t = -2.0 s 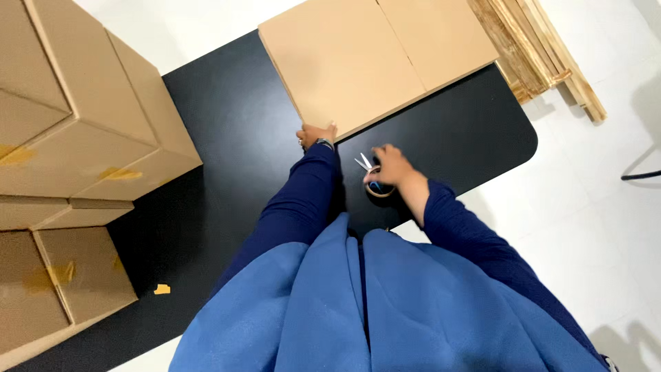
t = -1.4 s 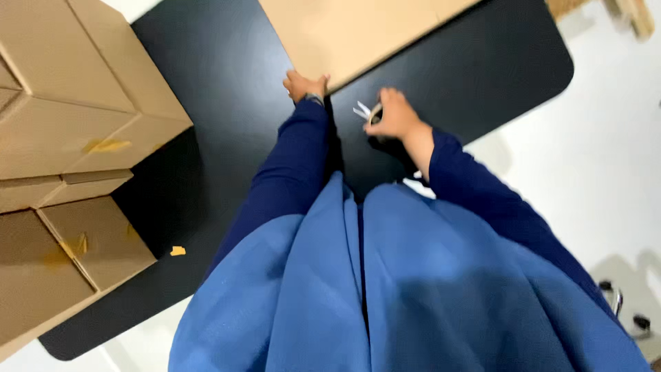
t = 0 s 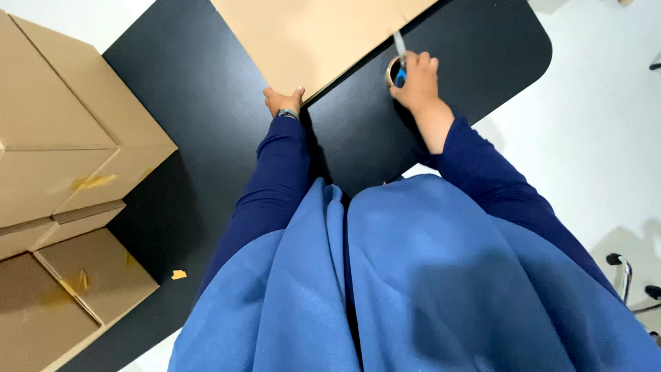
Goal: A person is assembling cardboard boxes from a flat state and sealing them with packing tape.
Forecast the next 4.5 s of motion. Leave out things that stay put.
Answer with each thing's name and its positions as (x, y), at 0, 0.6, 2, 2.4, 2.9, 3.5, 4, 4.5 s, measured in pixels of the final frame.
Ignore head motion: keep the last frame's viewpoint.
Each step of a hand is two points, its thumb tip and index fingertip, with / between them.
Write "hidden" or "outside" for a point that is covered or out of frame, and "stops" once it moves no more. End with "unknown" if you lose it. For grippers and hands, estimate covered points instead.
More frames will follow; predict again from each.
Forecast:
blue-handled scissors: (401, 60) (414, 82) stops
brown cardboard box: (315, 26) (330, 5) (174, 250) (188, 219) (189, 227) (189, 240) (184, 229) (148, 267)
left hand: (301, 86)/(274, 90) (262, 96)/(249, 87) (165, 340)/(147, 334) (222, 284)/(209, 283) (185, 289)/(169, 246) (128, 252)/(140, 203) (96, 303)/(93, 254) (53, 356)/(50, 314)
right hand: (390, 92)/(404, 56) (383, 60)/(396, 48) (215, 74)/(204, 49) unknown

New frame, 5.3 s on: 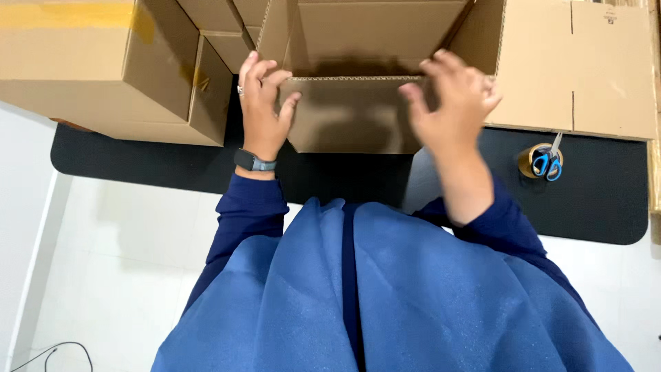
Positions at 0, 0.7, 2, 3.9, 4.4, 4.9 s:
brown cardboard box: (367, 62) (377, 63) (393, 77) (393, 80) (397, 81) (399, 81)
left hand: (298, 92)/(286, 72) (255, 41)/(280, 48) (275, 105)/(321, 99) (312, 98)/(305, 74) (317, 102)/(314, 74) (427, 126)/(416, 74)
right hand: (411, 84)/(427, 64) (487, 64)/(475, 14) (486, 98)/(469, 87) (501, 25)/(502, 31) (463, 96)/(466, 82) (465, 99)/(468, 83)

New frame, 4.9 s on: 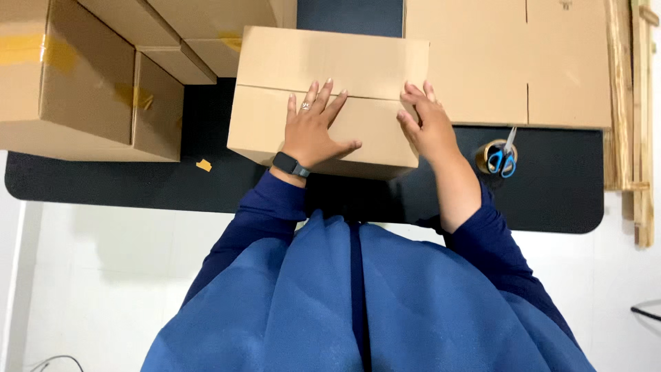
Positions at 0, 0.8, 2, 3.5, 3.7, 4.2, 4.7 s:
roll of brown packing tape: (497, 157) (497, 157) (497, 157) (486, 158) (491, 107) (352, 97) (353, 99)
blue-handled scissors: (506, 153) (506, 153) (508, 157) (435, 156) stops
brown cardboard box: (330, 98) (327, 97) (359, 104) (347, 104) (338, 104) (327, 104) (325, 104)
left hand: (361, 143)/(347, 91) (359, 145)/(342, 91) (371, 157)/(357, 105) (374, 153)/(357, 100) (371, 150)/(351, 99) (327, 115)/(318, 78) (330, 112)/(330, 89)
right hand: (400, 113)/(402, 95) (405, 113)/(413, 90) (477, 172)/(492, 168) (465, 161)/(474, 163) (479, 129)/(487, 129) (373, 118)/(372, 118) (380, 119)/(371, 119)

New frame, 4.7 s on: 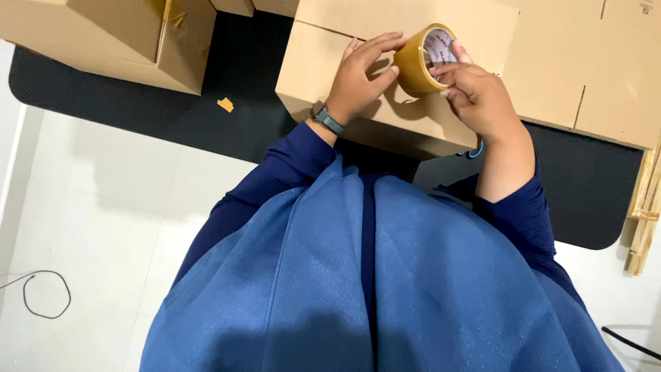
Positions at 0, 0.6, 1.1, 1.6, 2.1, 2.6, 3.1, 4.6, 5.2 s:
roll of brown packing tape: (427, 60) (420, 58) (450, 36) (458, 35) (483, 43) (486, 50) (474, 55) (419, 64) (434, 64)
left hand: (396, 70)/(404, 43) (387, 60)/(387, 63) (372, 50)/(370, 50) (361, 40)/(362, 42) (345, 30)/(348, 33) (328, 16)/(331, 19) (288, 8)/(290, 10) (229, 10)/(237, 14) outside
right hand: (447, 89)/(438, 87) (436, 88)/(440, 82) (430, 64)/(454, 63) (462, 68)/(475, 60) (446, 66)/(482, 66) (472, 79)/(499, 75) (464, 94)/(477, 75) (416, 97)/(435, 87) (419, 97)/(445, 84)

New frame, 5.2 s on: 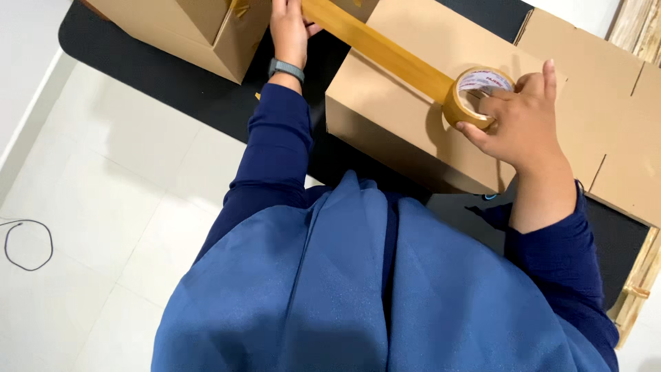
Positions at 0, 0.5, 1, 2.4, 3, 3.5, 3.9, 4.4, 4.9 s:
roll of brown packing tape: (478, 99) (514, 107) (525, 110) (542, 126) (537, 128) (555, 131) (584, 136) (600, 141) (602, 134)
left hand: outside (329, 4)/(333, 12) (339, 5)/(342, 14) (330, 2)/(337, 8) (331, 5)/outside (326, 5)/(331, 10) (335, 0)/(339, 8) outside/(346, 8) outside/(341, 7)
right hand: (459, 127)/(486, 120) (492, 136)/(519, 133) (506, 145)/(534, 134) (508, 158)/(540, 146) (520, 155)/(551, 145) (523, 153)/(567, 153) (553, 146)/(607, 143) (587, 142)/(628, 130) (599, 125)/(638, 110)

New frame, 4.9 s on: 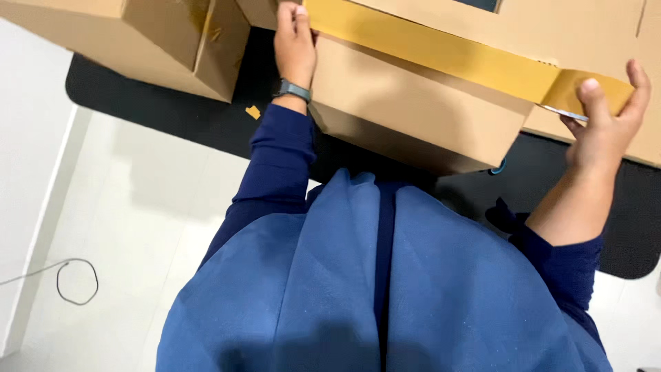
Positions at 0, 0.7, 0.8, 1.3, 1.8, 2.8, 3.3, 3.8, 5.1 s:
roll of brown packing tape: (587, 96) (588, 99) (588, 100) (591, 106) (601, 105) (596, 100) (607, 95) (599, 99) (579, 98)
left hand: (298, 11)/(302, 18) (298, 3)/(305, 4) (298, 2)/(305, 2) (302, 3)/(305, 7) (299, 1)/(303, 10) (299, 6)/(302, 12) (291, 2)/(297, 11) (295, 6)/(302, 15) (302, 13)/(306, 18)
right hand: (586, 86)/(627, 62) (586, 95)/(628, 71) (585, 95)/(628, 71) (586, 96)/(634, 75) (591, 98)/(643, 74) (585, 91)/(634, 70) (601, 92)/(653, 64) (591, 92)/(641, 68) (577, 86)/(604, 72)

